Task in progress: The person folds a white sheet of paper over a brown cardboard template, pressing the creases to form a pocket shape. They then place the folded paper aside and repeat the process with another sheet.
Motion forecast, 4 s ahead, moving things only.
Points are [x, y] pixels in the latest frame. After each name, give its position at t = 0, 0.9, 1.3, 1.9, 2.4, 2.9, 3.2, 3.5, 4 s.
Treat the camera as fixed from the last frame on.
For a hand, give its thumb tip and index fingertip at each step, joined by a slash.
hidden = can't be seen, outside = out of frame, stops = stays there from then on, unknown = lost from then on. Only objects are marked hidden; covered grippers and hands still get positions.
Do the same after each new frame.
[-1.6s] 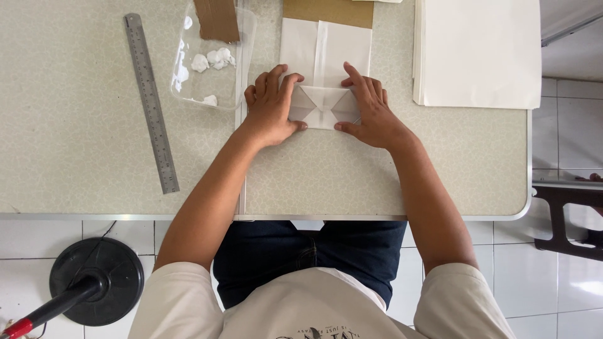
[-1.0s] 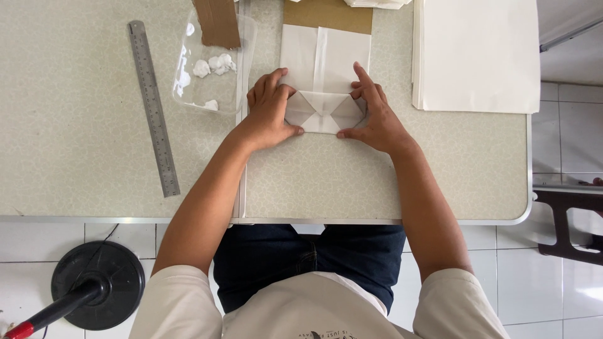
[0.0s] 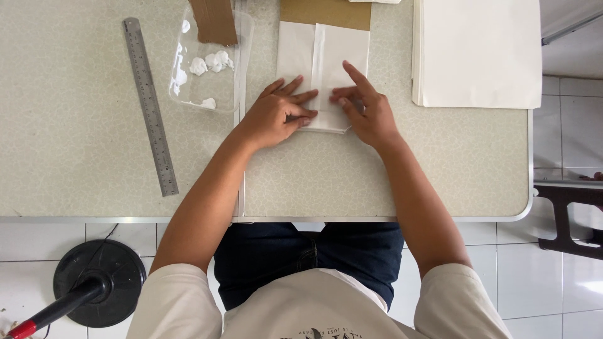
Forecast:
folded white paper pocket: [322, 77] [323, 79] [323, 79] [322, 78] [323, 81] [323, 82] [323, 81] [324, 85] [320, 92]
left hand: [310, 122]/[317, 118] [305, 130]/[312, 89] [306, 130]/[312, 83] [307, 130]/[318, 88] [306, 131]/[318, 94] [305, 131]/[317, 94] [307, 116]/[320, 90] [298, 110]/[320, 94] [318, 93]/[309, 62]
right hand: [344, 103]/[346, 62] [341, 126]/[359, 72] [348, 99]/[366, 60] [321, 77]/[338, 39] [318, 39]/outside [317, 23]/outside [322, 69]/[350, 32] [318, 82]/[341, 48] [318, 95]/[333, 56]

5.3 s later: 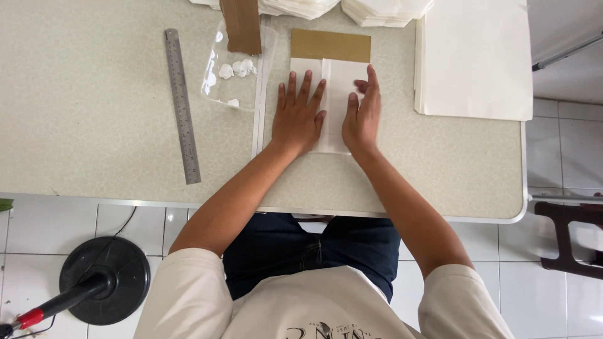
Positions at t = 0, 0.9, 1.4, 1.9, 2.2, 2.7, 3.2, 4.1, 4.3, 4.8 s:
left hand: [324, 110]/[323, 82] [343, 127]/[329, 86] [340, 126]/[322, 82] [341, 121]/[309, 78] [342, 123]/[314, 80] [340, 122]/[311, 79] [336, 117]/[314, 79] [327, 89]/[302, 58] [324, 93]/[305, 59] [330, 96]/[315, 62]
right hand: [356, 95]/[372, 67] [352, 67]/[347, 52] [350, 35]/[346, 25] [334, 70]/[325, 68] [320, 56]/[308, 57] [319, 22]/[307, 24] [333, 79]/[346, 49] [324, 89]/[346, 53] [334, 81]/[359, 50] [334, 82]/[354, 50]

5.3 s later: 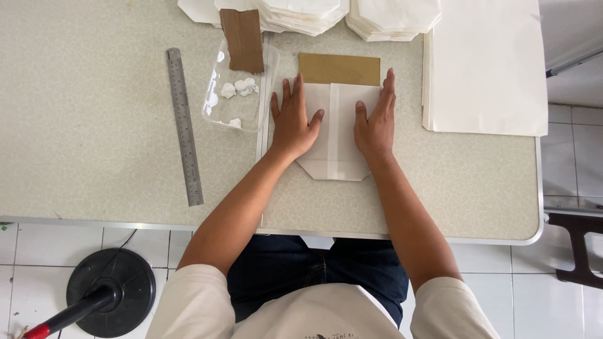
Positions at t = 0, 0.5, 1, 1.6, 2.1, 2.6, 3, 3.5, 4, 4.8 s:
folded white paper pocket: [337, 130] [341, 128] [337, 112] [331, 71] [370, 89] [367, 92] [367, 92] [363, 96] [359, 96] [376, 93]
brown cardboard template: [339, 70] [342, 64] [301, 49] [258, 49] [295, 99] [292, 105] [291, 102] [292, 107] [287, 108] [293, 106]
left hand: [321, 111]/[299, 77] [311, 102]/[288, 66] [281, 80]/[283, 78] [262, 88]/[243, 74] [295, 103]/[292, 91] [298, 100]/[298, 100] [309, 105]/[300, 98] [306, 112]/[296, 105] [306, 108]/[294, 99] [299, 113]/[288, 97]
right hand: [362, 101]/[394, 68] [387, 97]/[426, 72] [395, 88]/[433, 61] [380, 99]/[413, 66] [421, 84]/[459, 63] [417, 87]/[449, 62] [416, 88]/[447, 62] [411, 90]/[436, 70] [410, 89]/[440, 62] [432, 85]/[460, 64]

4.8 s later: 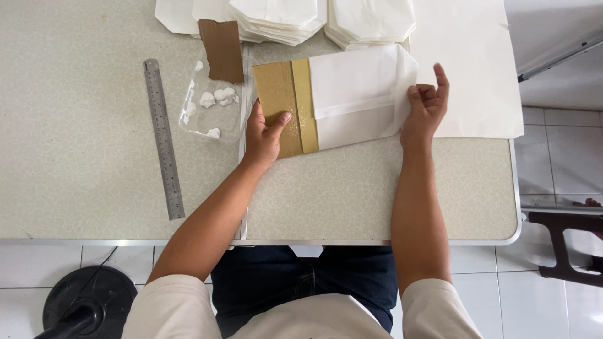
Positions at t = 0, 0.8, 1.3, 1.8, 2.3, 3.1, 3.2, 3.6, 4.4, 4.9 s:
folded white paper pocket: [363, 96] [398, 91] [402, 66] [413, 79] [426, 82] [449, 49] [428, 46] [371, 45] [317, 55] [314, 57]
brown cardboard template: [286, 106] [308, 102] [301, 92] [309, 91] [317, 94] [344, 136] [338, 150] [334, 156] [327, 152] [327, 152]
left hand: [290, 117]/[278, 102] [291, 112]/[277, 95] [284, 109]/[270, 94] [284, 112]/[273, 102] [287, 110]/[279, 99] [293, 124]/[290, 101] [292, 134]/[290, 107] [308, 130]/[304, 94] [339, 142]/[333, 116] [325, 115]/[316, 131]
right hand: [415, 88]/[441, 68] [443, 86]/[476, 66] [439, 91]/[483, 62] [454, 86]/[503, 68] [473, 92]/[511, 78] [463, 88]/[499, 89] [450, 86]/[488, 86] [407, 88]/[434, 75] [359, 95]/[389, 69] [341, 104]/[368, 66]

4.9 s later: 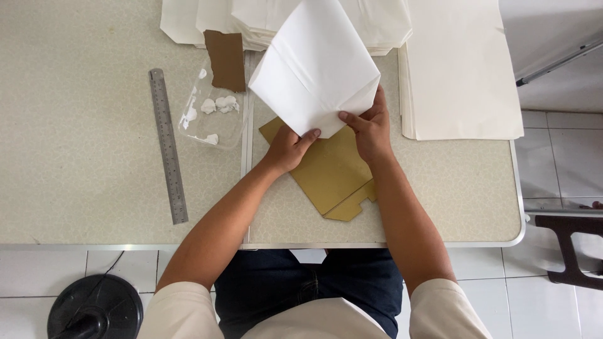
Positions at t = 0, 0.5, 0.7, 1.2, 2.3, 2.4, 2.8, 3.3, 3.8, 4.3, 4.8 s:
folded white paper pocket: [315, 70] [340, 62] [324, 65] [333, 65] [322, 70] [326, 65] [341, 29] [382, 4] [367, 19] stops
left hand: [326, 125]/[318, 141] [314, 117]/[306, 124] [320, 121]/[310, 113] [299, 114]/[272, 92] [301, 113]/[283, 99] [297, 112]/[284, 102] [315, 123]/[311, 128] stops
right hand: [341, 114]/[367, 77] [342, 114]/[370, 79] [328, 119]/[356, 84] [343, 117]/[372, 78] [327, 124]/[366, 86] [334, 119]/[377, 87] [351, 73]/[393, 48] [410, 19]/outside [387, 31]/[435, 9] [360, 41]/outside [354, 36]/[419, 1]

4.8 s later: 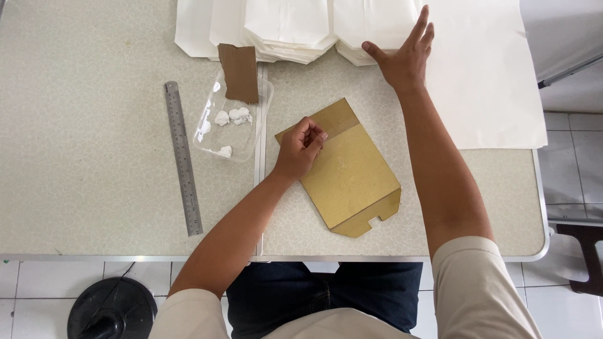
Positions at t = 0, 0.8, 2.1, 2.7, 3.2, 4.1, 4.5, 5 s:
brown cardboard template: [342, 166] [331, 173] [321, 170] [331, 171] stops
white paper sheet: [480, 75] [480, 75] [480, 75] [480, 75] [477, 85] [478, 78] [417, 138] [392, 213]
left hand: [326, 134]/[321, 140] [312, 130]/[302, 119] [322, 154]/[310, 122] [316, 150]/[311, 119] [317, 151]/[313, 118] [315, 152]/[309, 119] [316, 151]/[310, 114] [320, 157]/[317, 152]
right hand: [362, 42]/[428, 6] [333, 141]/[336, 106] [345, 130]/[354, 100] [418, 142]/[440, 105] [439, 148]/[444, 121] [491, 113]/[488, 98] [369, 174]/[347, 157] [438, 123]/[453, 79]

